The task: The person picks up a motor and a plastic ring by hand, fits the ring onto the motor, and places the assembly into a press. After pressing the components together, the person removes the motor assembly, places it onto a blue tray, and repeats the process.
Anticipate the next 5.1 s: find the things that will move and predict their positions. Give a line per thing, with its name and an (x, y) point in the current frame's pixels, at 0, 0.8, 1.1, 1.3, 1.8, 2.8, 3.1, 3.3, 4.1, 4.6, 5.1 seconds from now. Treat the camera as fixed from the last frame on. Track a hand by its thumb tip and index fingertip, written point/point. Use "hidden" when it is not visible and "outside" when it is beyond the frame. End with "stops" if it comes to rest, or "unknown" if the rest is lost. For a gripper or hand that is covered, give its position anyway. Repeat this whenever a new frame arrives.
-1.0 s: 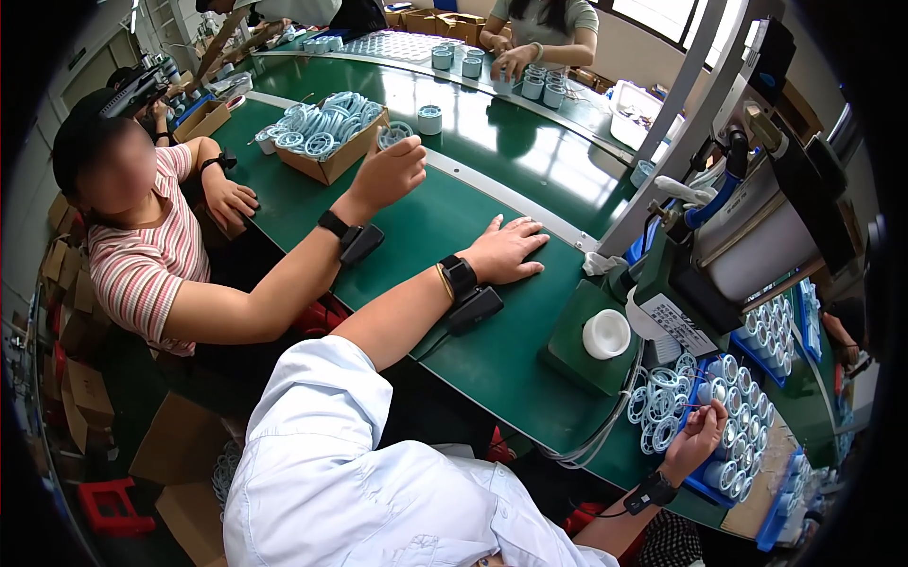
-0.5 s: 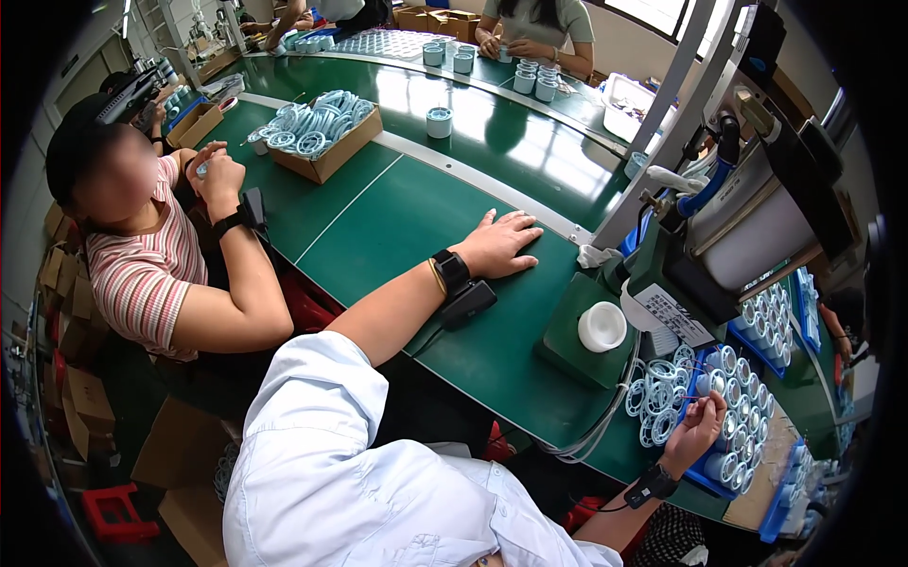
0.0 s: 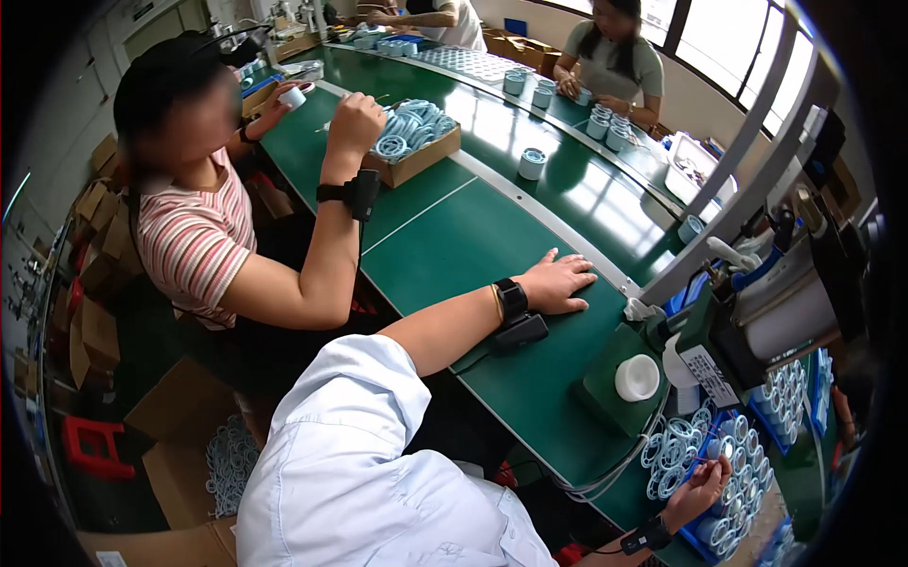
left hand: (581, 309)/(591, 277) (546, 290)/(555, 278) (544, 288)/(556, 270) (541, 292)/(554, 269) (554, 286)/(566, 260) (572, 303)/(579, 273) (571, 303)/(578, 273) (569, 306)/(579, 274) stops
right hand: (720, 462)/(724, 452) (704, 445)/(706, 438) (704, 449)/(706, 440) (702, 445)/(703, 436) (713, 446)/(714, 437) (690, 430)/(695, 430) stops

